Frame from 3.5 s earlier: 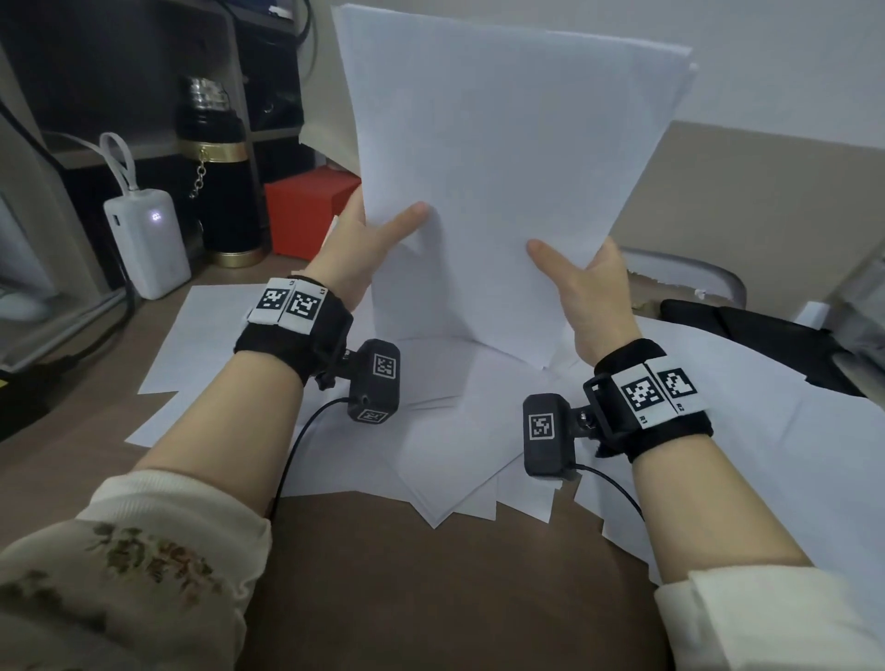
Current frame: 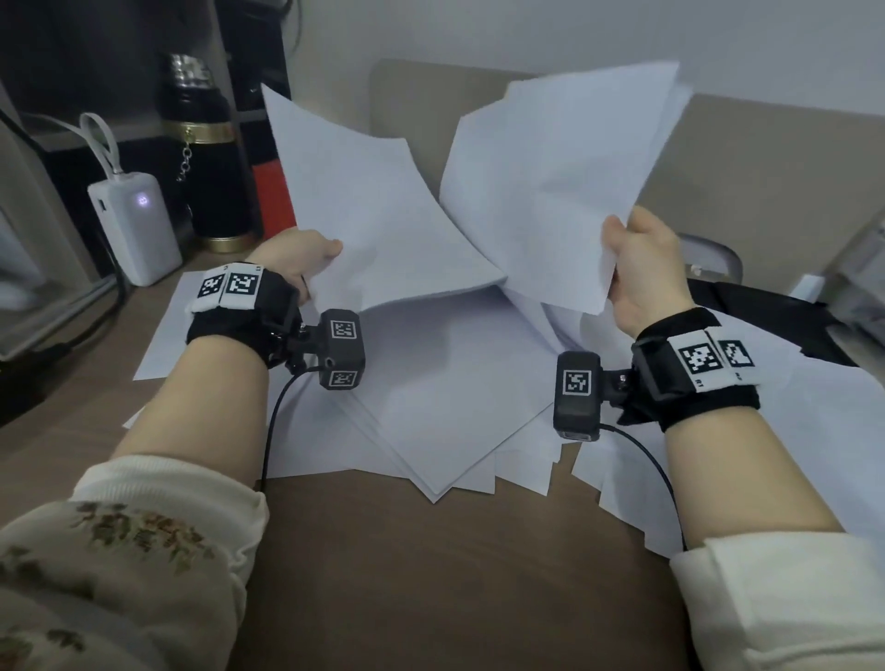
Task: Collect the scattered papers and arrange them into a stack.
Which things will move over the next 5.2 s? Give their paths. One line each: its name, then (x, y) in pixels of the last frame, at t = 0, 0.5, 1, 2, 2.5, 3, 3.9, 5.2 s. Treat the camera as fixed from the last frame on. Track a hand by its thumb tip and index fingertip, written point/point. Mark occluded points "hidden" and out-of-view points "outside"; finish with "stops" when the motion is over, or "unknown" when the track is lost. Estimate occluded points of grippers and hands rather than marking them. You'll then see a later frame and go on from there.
stack of white paper: (376, 221) (383, 221) (387, 230) (424, 262) (442, 304) (458, 286) (495, 244) (467, 278)
few loose white sheets: (553, 187) (517, 155) (473, 115) hidden hidden hidden hidden hidden
right hand: (599, 225)/(588, 219) (456, 328)/(430, 303) (566, 186)/(546, 175) (509, 319)/(481, 315) (493, 360)/(470, 338) (478, 365)/(467, 292) (516, 297)/(506, 305) (482, 277)/(497, 309)

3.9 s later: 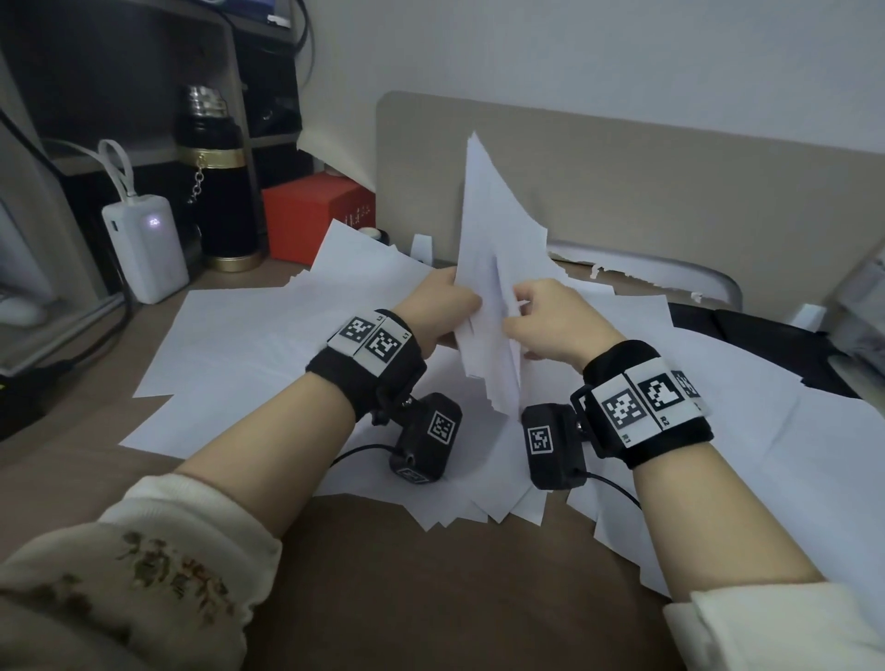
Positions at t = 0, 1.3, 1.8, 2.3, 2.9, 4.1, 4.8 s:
stack of white paper: (494, 270) (466, 303) (492, 281) (491, 333) (516, 179) (483, 320) (468, 276)
left hand: (470, 304)/(493, 290) (431, 301)/(443, 308) (436, 286)/(438, 291) (429, 264)/(454, 291) (448, 249)/(451, 230) (435, 328)/(410, 320) (426, 312)/(415, 321)
right hand: (514, 322)/(504, 330) (480, 302)/(494, 334) (575, 295)/(581, 312) (560, 338)/(549, 328) (571, 264)/(572, 237) (634, 334)/(641, 333) (528, 380)/(552, 308)

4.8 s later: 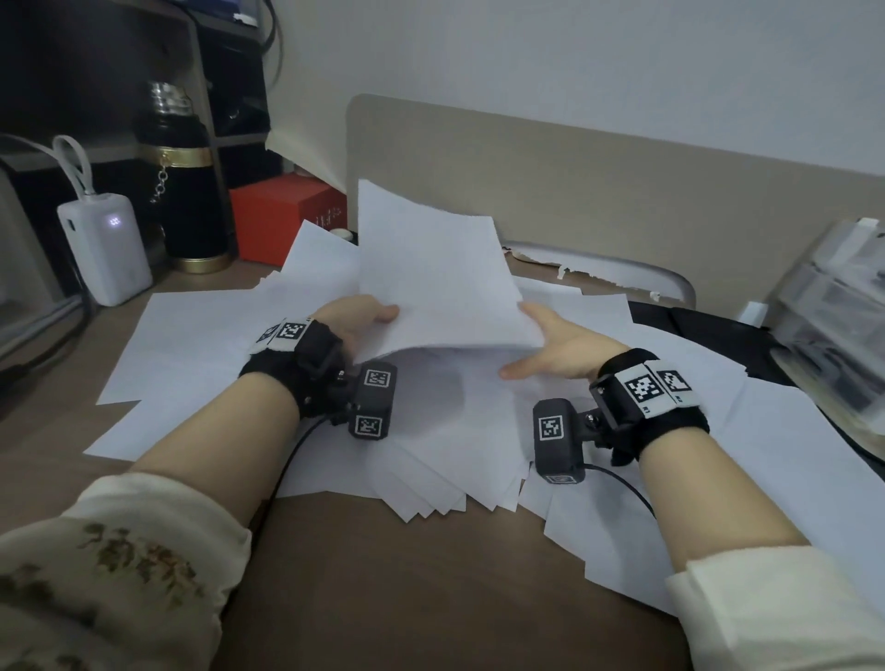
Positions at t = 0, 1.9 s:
right hand: (499, 376)/(521, 307) (621, 300)/(611, 299)

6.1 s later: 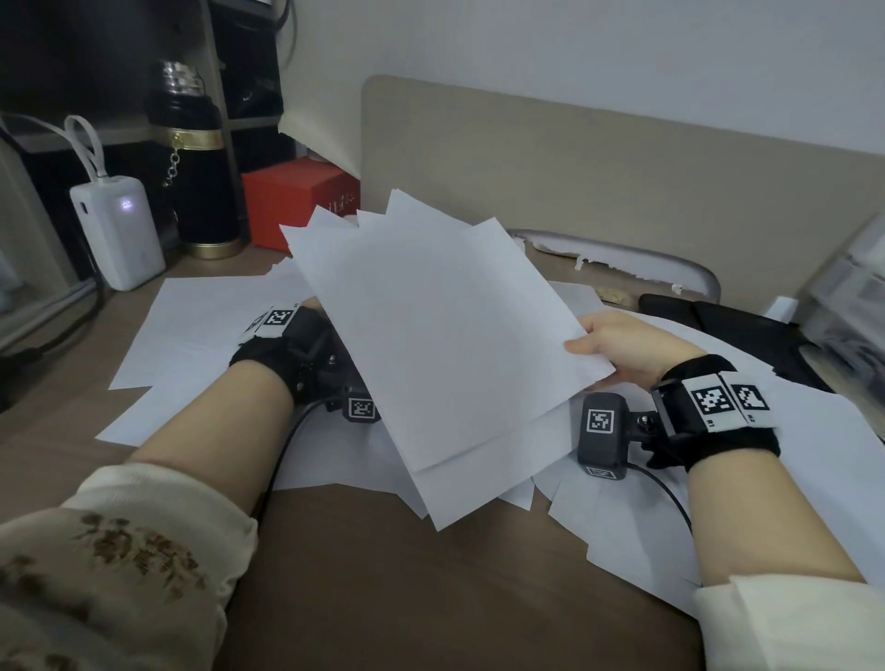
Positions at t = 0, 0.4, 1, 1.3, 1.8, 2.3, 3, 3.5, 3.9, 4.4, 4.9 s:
stack of white paper: (442, 325) (440, 319) (463, 278) (450, 284) (463, 329) (460, 331) (465, 276) (487, 197) (486, 180) (420, 247) (431, 269)
few loose white sheets: (449, 353) (436, 354) (491, 271) (510, 284) hidden hidden hidden hidden hidden hidden hidden
right hand: (564, 350)/(549, 351) (549, 363)/(540, 370) (589, 309)/(590, 318) (596, 318)/(600, 329) (558, 361)/(555, 372) (549, 361)/(539, 362) (544, 315)/(530, 336) (574, 265)/(567, 245) (538, 295)/(532, 267) (598, 319)/(614, 308) (540, 366)/(549, 374)

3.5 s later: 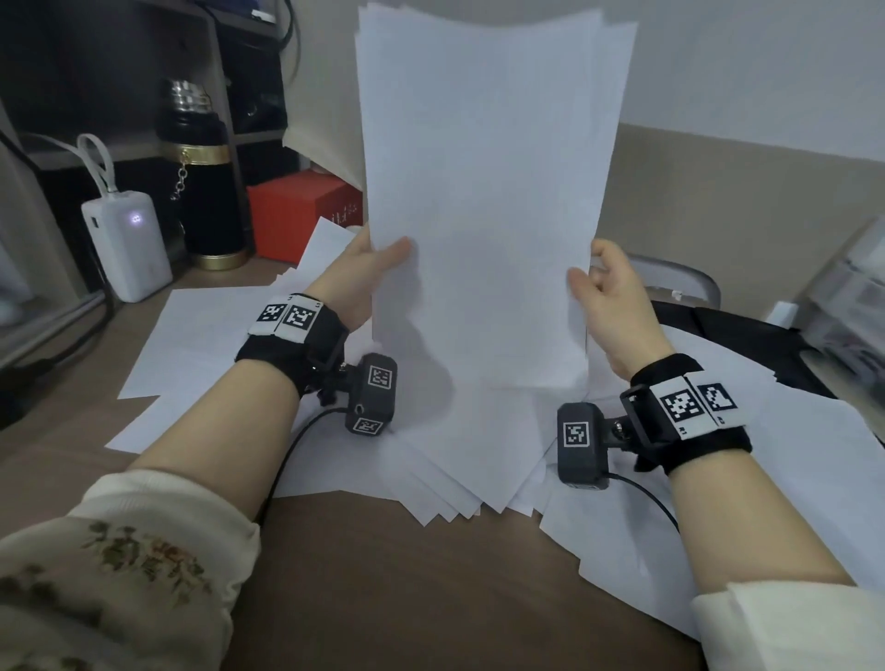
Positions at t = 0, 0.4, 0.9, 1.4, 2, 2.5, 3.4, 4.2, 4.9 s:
stack of white paper: (487, 208) (485, 191) (422, 257) (433, 279) (412, 224) (421, 259) (453, 286) (471, 268) (516, 188)
few loose white sheets: hidden (478, 426) (478, 426) (473, 438) (515, 323) (681, 193) hidden hidden hidden
left hand: (407, 244)/(417, 223) (426, 271)/(438, 256) (403, 286)/(388, 293) (397, 308)/(386, 308) (397, 263)/(391, 276) (394, 289)/(395, 296) (415, 268)/(418, 297) (416, 272)/(432, 281) (435, 232)/(451, 222)
right hand: (573, 273)/(565, 254) (538, 303)/(532, 276) (598, 326)/(614, 315) (541, 373)/(551, 380) (591, 313)/(586, 314) (717, 302)/(705, 300) (564, 333)/(561, 333) (551, 332)/(549, 329) (578, 288)/(583, 253)

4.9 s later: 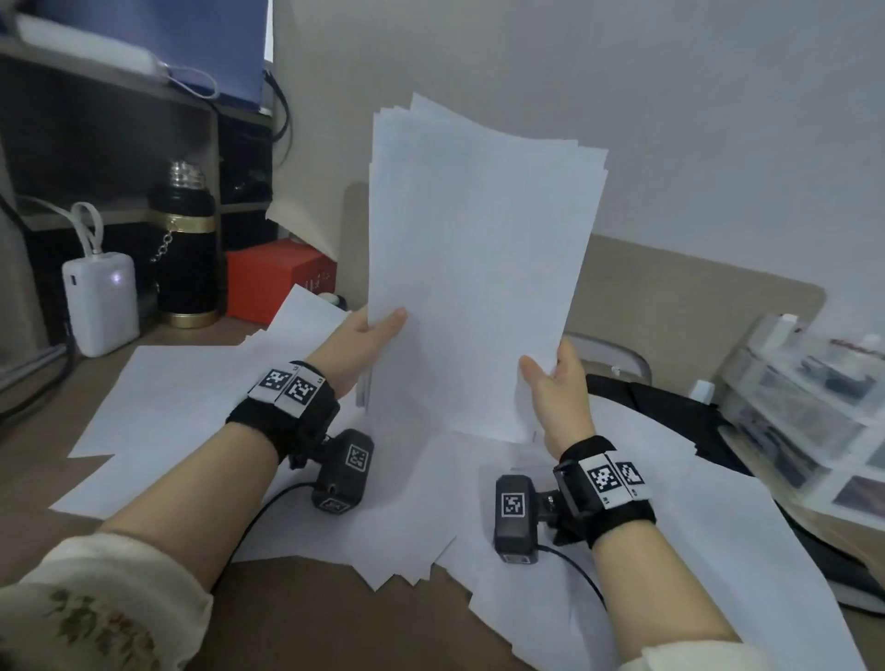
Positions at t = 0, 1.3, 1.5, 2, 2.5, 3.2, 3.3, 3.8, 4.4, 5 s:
stack of white paper: (473, 277) (490, 283) (489, 283) (482, 300) (482, 301) (482, 304) (481, 300) (489, 291) (492, 286) (476, 297)
left hand: (401, 309)/(416, 301) (448, 105)/(406, 119) (440, 70)/(418, 122) (427, 130)/(420, 144) (435, 131)/(421, 140) (450, 190)/(426, 158) (448, 223)/(427, 197) (446, 293)/(438, 279) (445, 333)/(441, 307) (431, 339)/(431, 333)
right hand: (525, 363)/(529, 333) (569, 195)/(592, 191) (558, 182)/(589, 178) (541, 235)/(557, 227) (589, 197)/(589, 212) (554, 205)/(573, 221) (545, 234)/(559, 233) (514, 309)/(527, 300) (498, 346)/(504, 329) (501, 344)/(506, 329)

